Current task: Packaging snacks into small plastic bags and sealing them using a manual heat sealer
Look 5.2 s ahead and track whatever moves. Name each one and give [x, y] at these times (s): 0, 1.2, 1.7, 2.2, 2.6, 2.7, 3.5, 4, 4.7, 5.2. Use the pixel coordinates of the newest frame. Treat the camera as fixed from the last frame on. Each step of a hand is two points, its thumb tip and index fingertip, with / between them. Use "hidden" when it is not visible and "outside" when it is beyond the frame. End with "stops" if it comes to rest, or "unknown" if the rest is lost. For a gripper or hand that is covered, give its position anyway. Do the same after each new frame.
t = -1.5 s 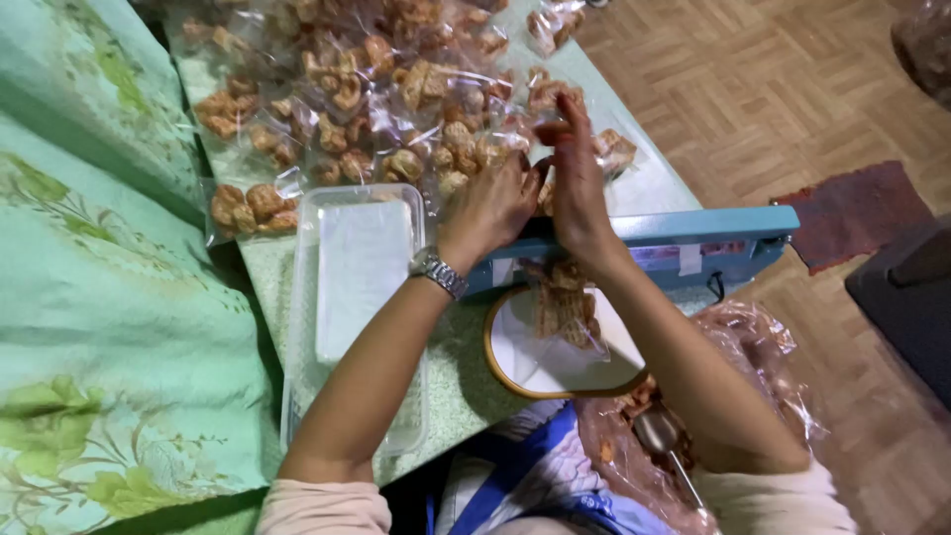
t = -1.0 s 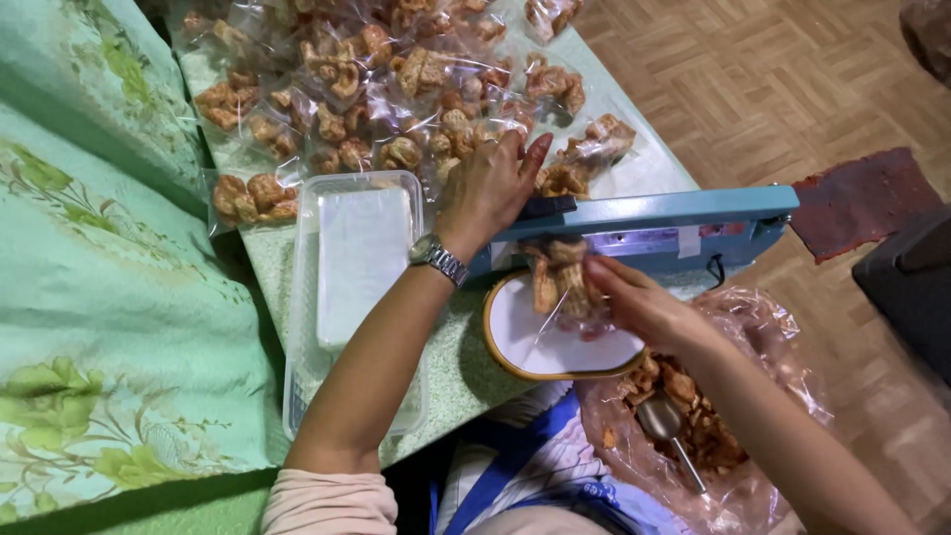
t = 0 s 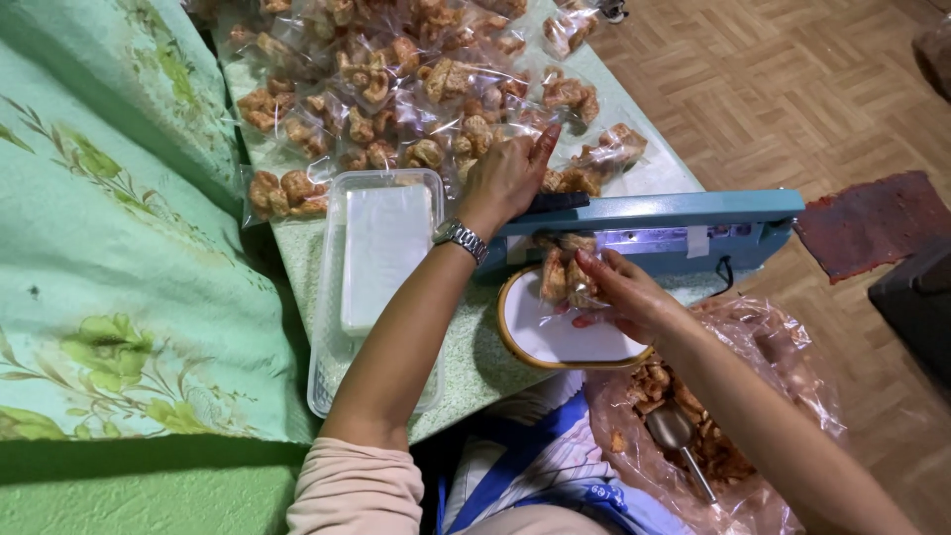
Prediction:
small clear snack bag: [569, 273] [587, 282] [601, 316] hidden hidden hidden hidden hidden hidden hidden
small clear snack bag: hidden hidden hidden hidden hidden hidden hidden [391, 328] [403, 320] [624, 437]
left hand: [560, 136]/[536, 175] [639, 31]/outside [596, 345]/[563, 276] [450, 309]/[405, 264] [566, 376]/[560, 343] [622, 411]/[623, 381] [525, 340]/[526, 320] [387, 326]/[388, 311] [418, 305]/[405, 304] [622, 435]/[629, 431]
right hand: [572, 249]/[588, 254] [592, 308]/[598, 262] [614, 357]/[620, 301] [777, 232]/[807, 58] [654, 388]/[669, 328] [726, 404]/[736, 365] [653, 424]/[666, 423] [696, 473]/[715, 467] [708, 457]/[711, 448] [686, 454]/[687, 443]

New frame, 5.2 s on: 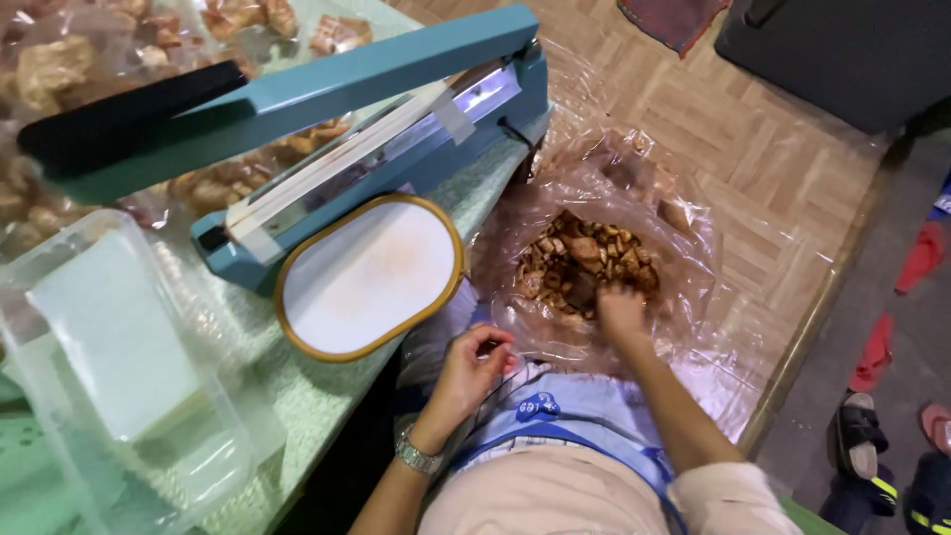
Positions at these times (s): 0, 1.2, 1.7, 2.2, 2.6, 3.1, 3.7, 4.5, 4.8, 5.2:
small clear snack bag: [513, 349] [496, 297] [543, 292] [603, 293] [608, 299] [588, 281] [578, 277] [596, 306] [604, 294] [603, 296]
metal scoop: [588, 288] [588, 293] [598, 302] [643, 292] [647, 291] [666, 291] [594, 311] [595, 320] stops
left hand: [509, 348]/[514, 340] [495, 301]/[496, 296] [532, 294]/[538, 287] [584, 280]/[589, 274] [598, 280]/[599, 273] [573, 276]/[572, 271] [557, 286]/[558, 281] [578, 356]/[600, 320] [614, 342]/[604, 290] [617, 325]/[593, 292]
right hand: [607, 302]/[605, 291] [613, 314]/[608, 297] [622, 334]/[623, 311] [679, 329]/[671, 311] [686, 309]/[681, 308] [720, 312]/[706, 322] [596, 318]/[619, 275] [622, 257]/[624, 286] [647, 269]/[645, 292] [634, 277]/[638, 300]

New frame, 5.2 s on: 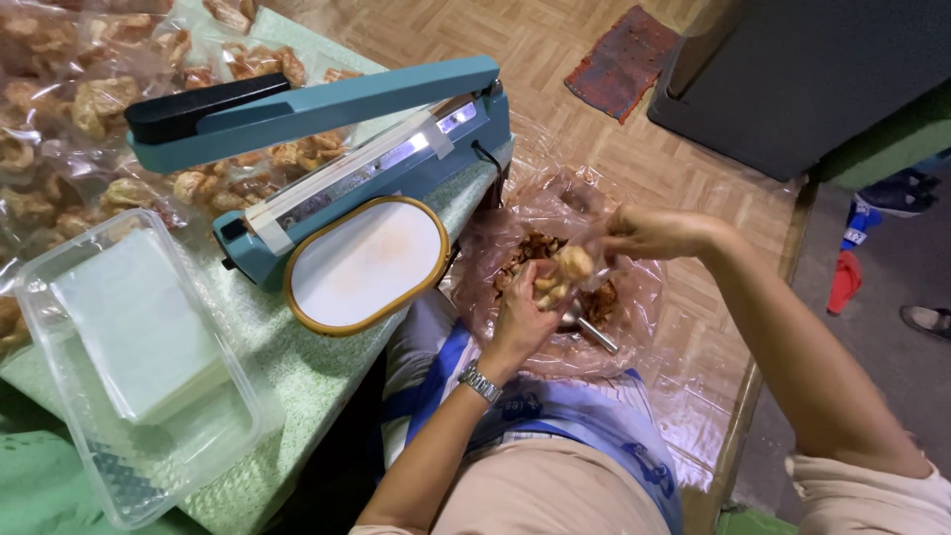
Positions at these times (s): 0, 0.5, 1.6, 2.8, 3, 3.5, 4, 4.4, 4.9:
small clear snack bag: [568, 273] [567, 277] [546, 244] [323, 224] [346, 234] [335, 232] [334, 245] [354, 279] [353, 238]
left hand: [581, 298]/[559, 274] [551, 292]/[541, 252] [512, 256]/[524, 219] [304, 249]/[304, 192] [308, 244]/[312, 194] [320, 236]/[299, 193] [304, 211]/[298, 212] [296, 221]/[265, 235] [293, 197]/[265, 191]
right hand: [591, 251]/[596, 273] [581, 277]/[580, 280] [540, 319]/[564, 198] [364, 214]/[331, 196] [360, 192]/[331, 174] [353, 206]/[332, 187] [344, 200]/[342, 195] [371, 188]/[385, 191] [352, 183]/[355, 177]

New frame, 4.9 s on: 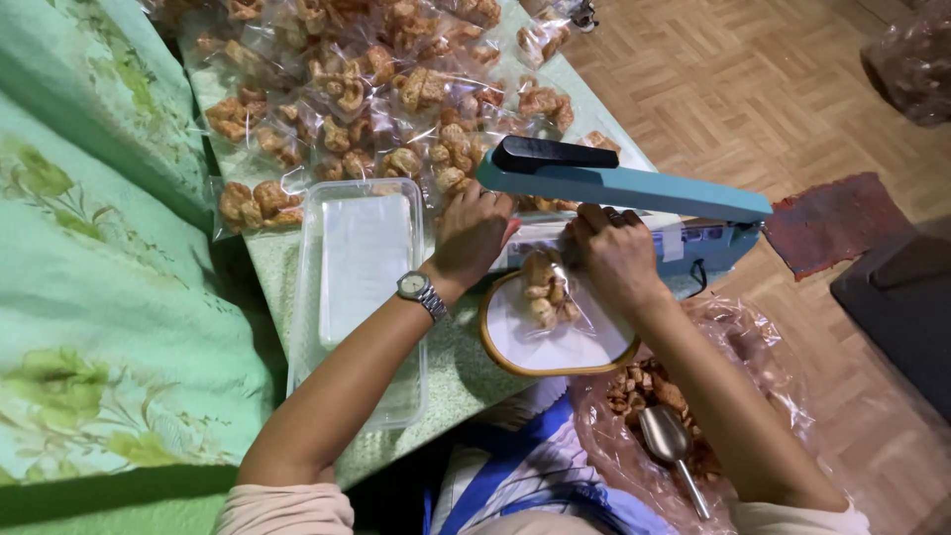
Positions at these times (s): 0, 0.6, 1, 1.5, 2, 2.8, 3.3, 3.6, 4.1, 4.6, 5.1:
small clear snack bag: [550, 290] [551, 284] [552, 285] [552, 285] [551, 282] [548, 280] [547, 278] [545, 276] [553, 275] [548, 389] hidden
left hand: [517, 227]/[501, 213] [531, 219]/[540, 213] [512, 171]/[530, 184] [512, 177]/[512, 185] [539, 152]/[517, 174] [537, 149]/[513, 182] [534, 163]/[509, 182] [534, 159]/[510, 174] [591, 44]/[580, 8] [397, 380]/[386, 335] [378, 336]/[375, 333]
right hand: [578, 244]/[581, 240] [585, 211]/[579, 202] [525, 97]/[533, 75] [549, 115]/[524, 100] [570, 266]/[564, 272] [557, 260]/[558, 275] [549, 262]/[560, 277] [547, 261]/[557, 271] [563, 301]/[564, 284] [594, 365]/[583, 354] [504, 369]/[490, 312]

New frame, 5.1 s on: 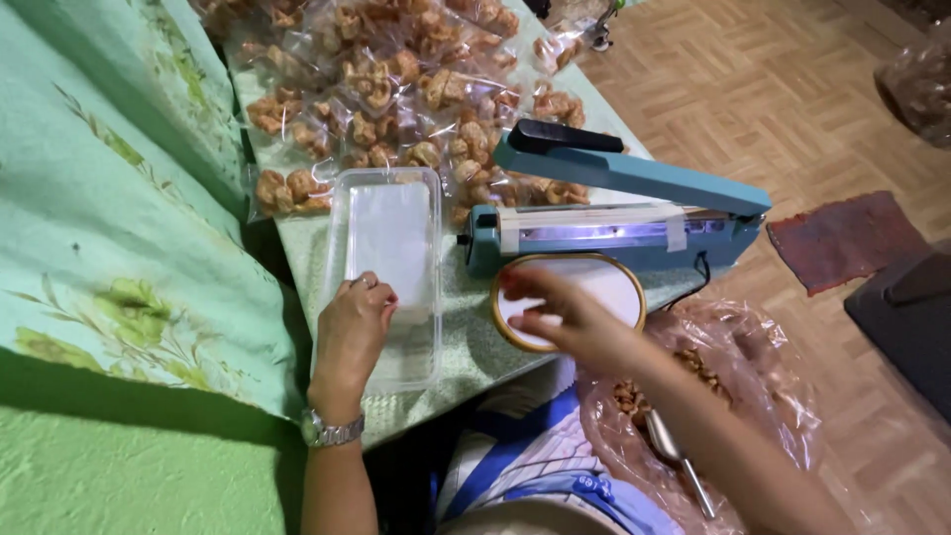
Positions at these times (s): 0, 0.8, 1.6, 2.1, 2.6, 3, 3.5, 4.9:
small clear snack bag: hidden [402, 291] [638, 431] [584, 399] [603, 402] [605, 395] [613, 393] [634, 388]
metal scoop: [667, 443] [667, 443] [667, 443] [663, 431] [666, 413] [662, 429] [655, 444] [668, 428]
left hand: [394, 310]/[391, 308] [399, 308]/[392, 305] [639, 430]/[647, 422] [587, 386]/[588, 381] [594, 388]/[601, 381] [596, 389]/[599, 384] [603, 387]/[611, 383] [623, 382]/[633, 376]
right hand: [510, 330]/[499, 281] [417, 287]/[425, 296] [703, 421]/[706, 416] [676, 463]/[682, 461] [677, 429]/[673, 422] [678, 431]/[671, 434] [674, 453]/[667, 444] [677, 458]/[685, 442]

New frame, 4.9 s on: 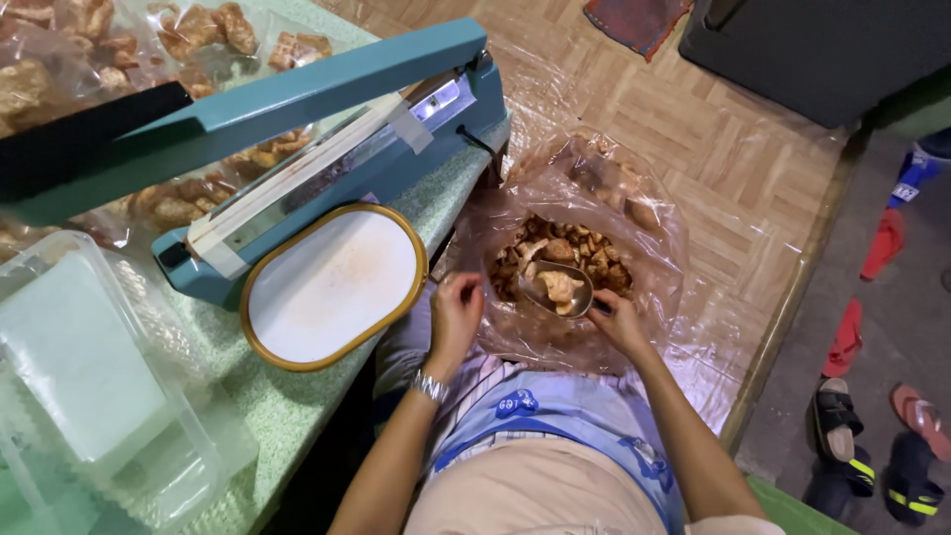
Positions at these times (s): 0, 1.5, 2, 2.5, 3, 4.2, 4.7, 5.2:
small clear snack bag: [493, 294] [549, 295] [559, 286] [518, 275] [503, 284] [503, 288] [517, 276] [555, 283]
metal scoop: [562, 290] [606, 314] [602, 298] [630, 277] [547, 239] [565, 246] [579, 274] [606, 305]
left hand: [482, 294]/[486, 284] [539, 292]/[543, 288] [548, 290]/[548, 284] [500, 270]/[501, 264] [481, 286]/[483, 282] [482, 293]/[485, 288] [500, 272]/[501, 270] [536, 278]/[536, 274]
right hand: [581, 311]/[581, 293] [636, 332]/[630, 315] [616, 309]/[614, 315] [665, 302]/[666, 304] [558, 259]/[563, 262] [566, 268]/[575, 261] [602, 319]/[607, 299] [648, 311]/[635, 305]

